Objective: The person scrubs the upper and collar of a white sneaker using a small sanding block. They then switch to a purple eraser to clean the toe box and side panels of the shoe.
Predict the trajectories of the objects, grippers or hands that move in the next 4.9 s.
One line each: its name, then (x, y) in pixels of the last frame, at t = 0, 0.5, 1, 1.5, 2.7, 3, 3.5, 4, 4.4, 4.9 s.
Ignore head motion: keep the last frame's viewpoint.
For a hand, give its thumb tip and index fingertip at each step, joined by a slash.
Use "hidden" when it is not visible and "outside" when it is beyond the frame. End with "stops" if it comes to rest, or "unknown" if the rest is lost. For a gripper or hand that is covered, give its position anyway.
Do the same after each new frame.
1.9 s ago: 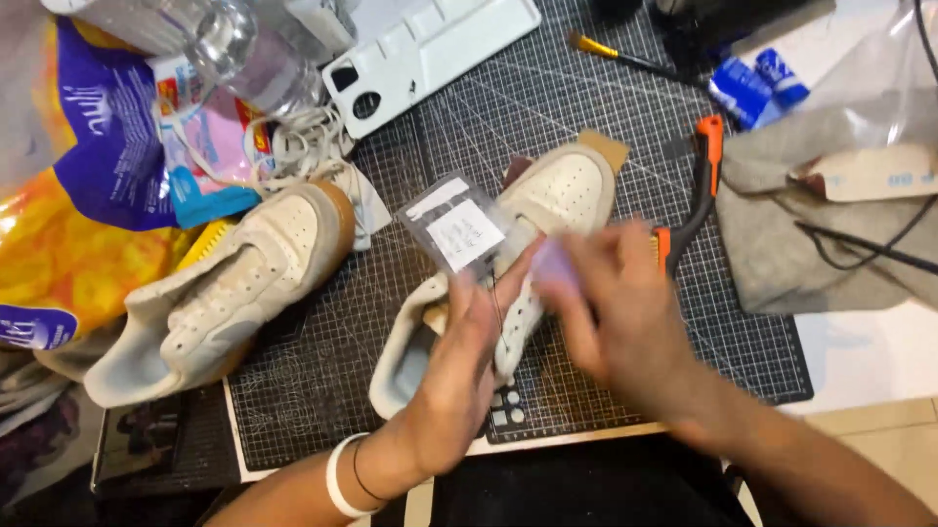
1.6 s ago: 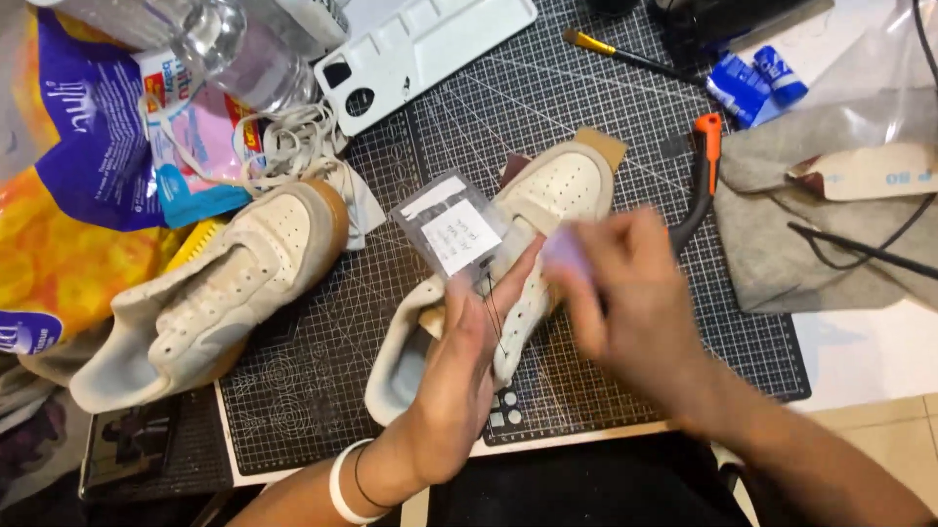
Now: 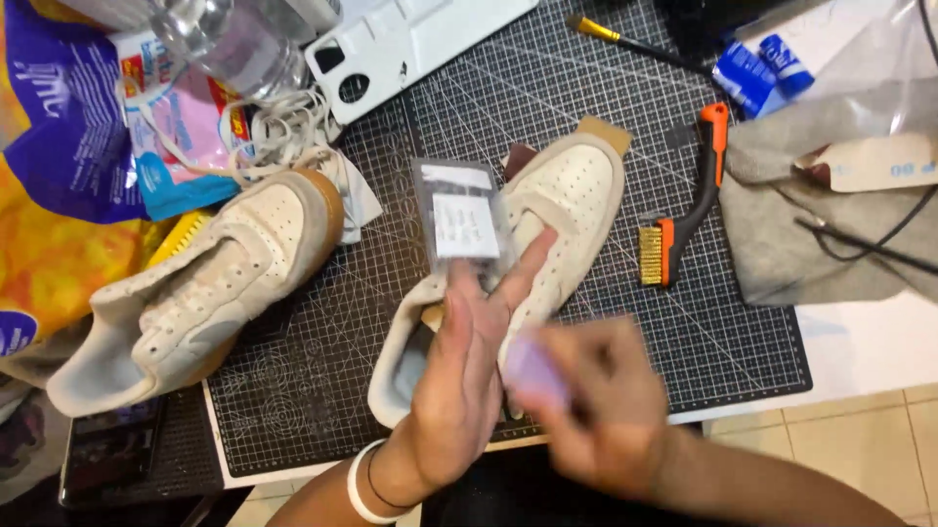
white sneaker with gum sole: (503, 278) (502, 277) (510, 285) (510, 295) (503, 337) (502, 327) (495, 329) (490, 330) (483, 311) (439, 346)
purple eraser: (535, 373) (539, 368) (556, 322) (631, 204) (650, 122) stops
small dark maroon sandpaper piece: (517, 158) (517, 158) (517, 158) (517, 158) (517, 158) (517, 158) (517, 158) (544, 123) (539, 178) (520, 166)
left hand: (458, 294)/(494, 208) (456, 291)/(532, 221) (465, 303)/(490, 208) (557, 353)/(527, 230) (379, 307)/(374, 298) (393, 329)/(444, 329) (476, 332)/(454, 272) (494, 327)/(473, 309) (475, 321)/(458, 309) (373, 315)/(426, 324)
right hand: (530, 375)/(545, 312) (538, 365)/(548, 304) (556, 311)/(571, 268) (605, 222)/(638, 179) (595, 422)/(532, 287) (597, 401)/(532, 278) (601, 214)/(588, 173) (540, 150)/(563, 142) (529, 193)/(554, 178) (529, 176)/(534, 174)

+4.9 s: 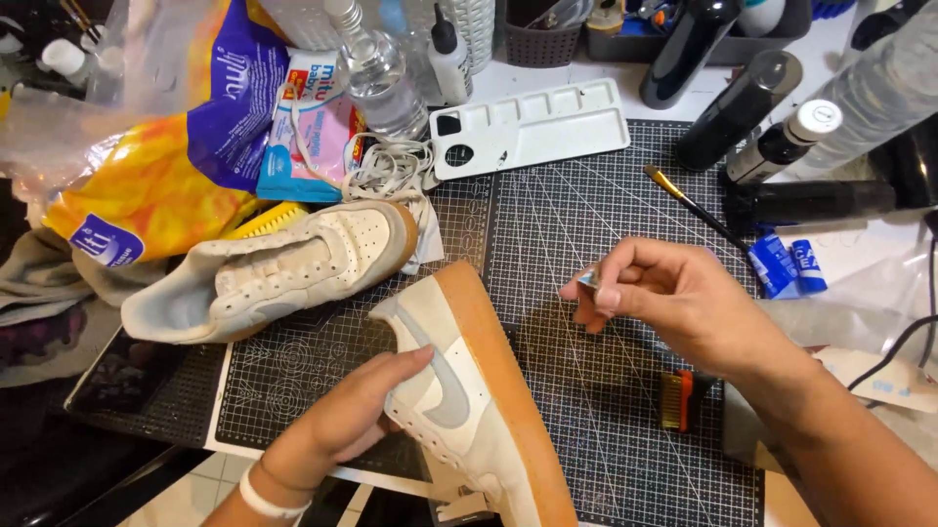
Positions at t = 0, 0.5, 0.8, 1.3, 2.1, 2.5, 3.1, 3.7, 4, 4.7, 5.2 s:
white sneaker with gum sole: (469, 398) (447, 357) (453, 374) (452, 373) (469, 377) (463, 377) (462, 375) (465, 372) (470, 373) stops
small dark maroon sandpaper piece: (588, 280) (641, 253) (541, 352) (525, 383) (480, 461) (499, 431) (483, 463) (496, 418) (498, 416) (504, 412) (528, 390)
left hand: (426, 352)/(463, 375) (451, 414)/(477, 392) (470, 436)/(482, 372) (461, 452)/(485, 387) (467, 448)/(512, 418) (461, 444)/(507, 396) (466, 441)/(516, 444) (467, 440)/(517, 436) (471, 441)/(514, 432) (477, 438)/(521, 440) (483, 433)/(528, 392)
right hand: (600, 297)/(604, 297) (641, 271)/(624, 240) (571, 371)/(543, 359) (550, 390)/(518, 378) (505, 514)/(482, 475) (511, 472)/(488, 439) outside/(488, 496) (512, 503)/(495, 469) (507, 489)/(492, 462) (505, 491)/(500, 466) (531, 462)/(516, 433)

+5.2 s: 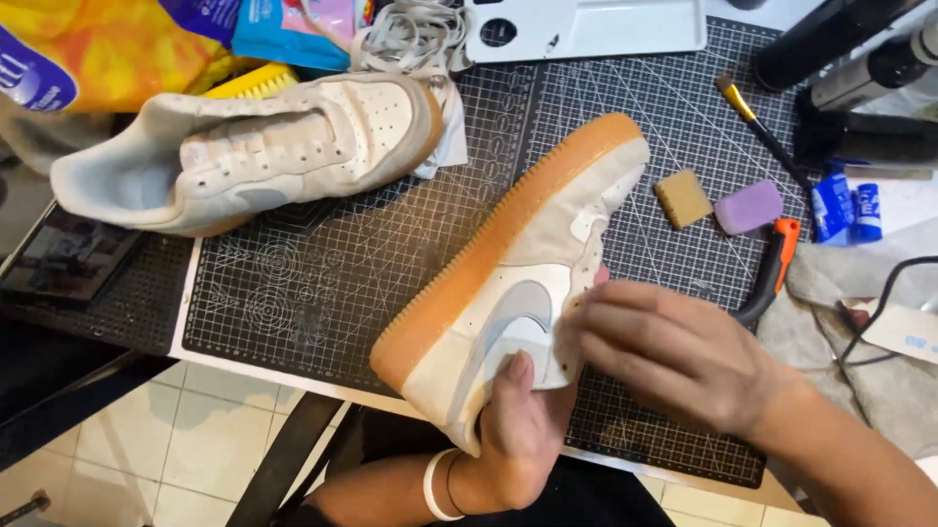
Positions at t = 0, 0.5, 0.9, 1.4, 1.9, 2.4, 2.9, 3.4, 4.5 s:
white sneaker with gum sole: (509, 275) (510, 264) (506, 267) (507, 267) (503, 262) (500, 261) (502, 257) (508, 264) (510, 259)
small dark maroon sandpaper piece: (577, 305) (558, 321) (561, 321) (562, 309) (565, 309) hidden hidden hidden (553, 327)
left hand: (519, 348)/(568, 308) (526, 340)/(579, 349) (528, 341)/(565, 375) (523, 342)/(567, 358) (524, 337)/(571, 318) (512, 336)/(556, 275) (520, 332)/(575, 295) (527, 337)/(591, 313) (527, 337)/(598, 338)
right hand: (592, 383)/(573, 349) (600, 399)/(565, 371) (580, 404)/(570, 381) (606, 382)/(578, 351) (585, 375)/(571, 357) (581, 367)/(580, 338) (591, 370)/(573, 330) (585, 364)/(571, 325) (574, 367)/(568, 332)

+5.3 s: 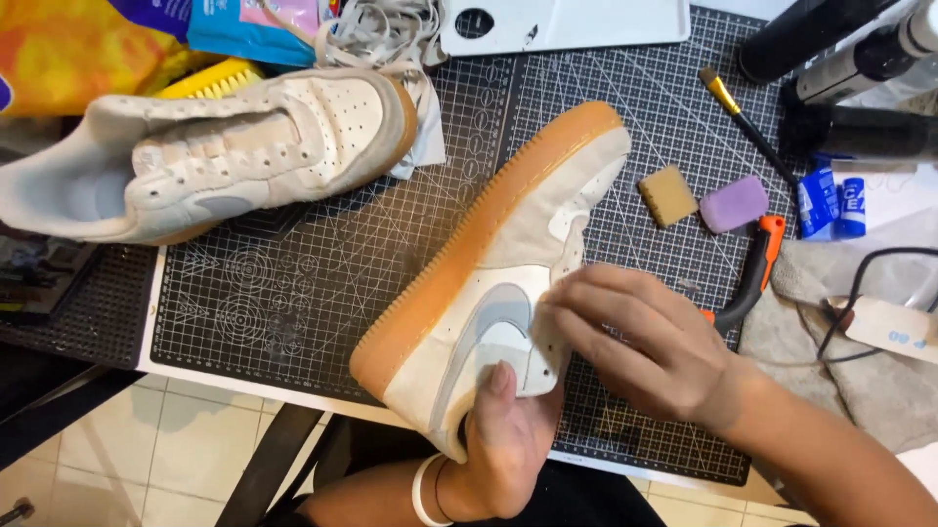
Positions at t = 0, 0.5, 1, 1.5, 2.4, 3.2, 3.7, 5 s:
small dark maroon sandpaper piece: (544, 303) (544, 314) (555, 296) (550, 289) (535, 343) (548, 305) (551, 290) (523, 355)
left hand: (503, 363)/(554, 296) (489, 362)/(536, 284) (476, 353)/(515, 272) (476, 359)/(507, 278) (475, 365)/(512, 292) (483, 361)/(522, 299) (478, 364)/(519, 282) (483, 362)/(523, 312)
right hand: (560, 329)/(559, 300) (581, 338)/(566, 300) (586, 307)/(573, 283) (569, 311)/(555, 288) (567, 392)/(537, 355) (576, 370)/(553, 336) (584, 339)/(554, 313) (574, 397)/(544, 364)

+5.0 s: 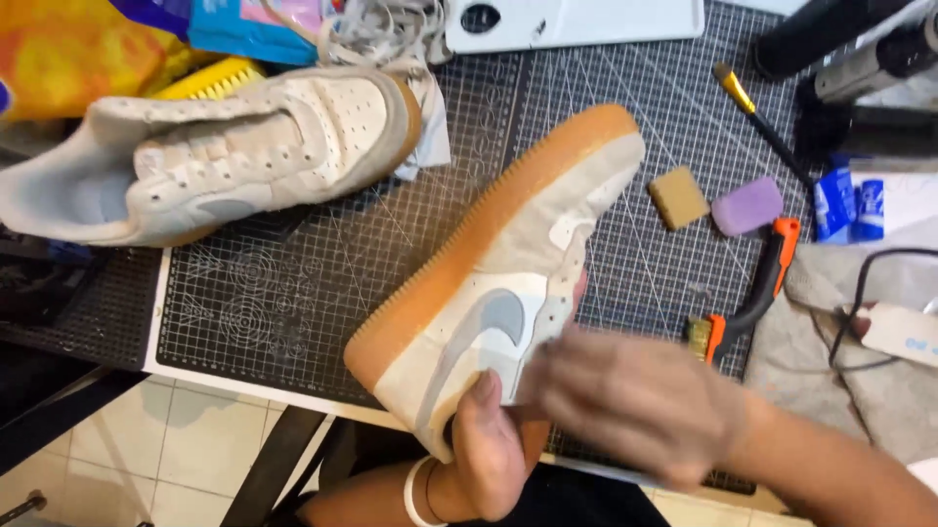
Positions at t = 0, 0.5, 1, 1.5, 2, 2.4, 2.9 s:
small dark maroon sandpaper piece: (531, 369) (528, 374) (532, 370) (534, 362) (536, 353) (537, 346) (534, 369)
left hand: (490, 373)/(530, 320) (494, 373)/(533, 326) (488, 375)/(528, 315) (482, 379)/(515, 295) (478, 373)/(519, 298) (484, 372)/(529, 321) (486, 375)/(527, 314)
right hand: (584, 413)/(552, 378) (603, 427)/(550, 388) (579, 411)/(551, 374) (568, 379)/(563, 349) (572, 403)/(547, 366) (556, 422)/(541, 383) (559, 438)/(540, 405)

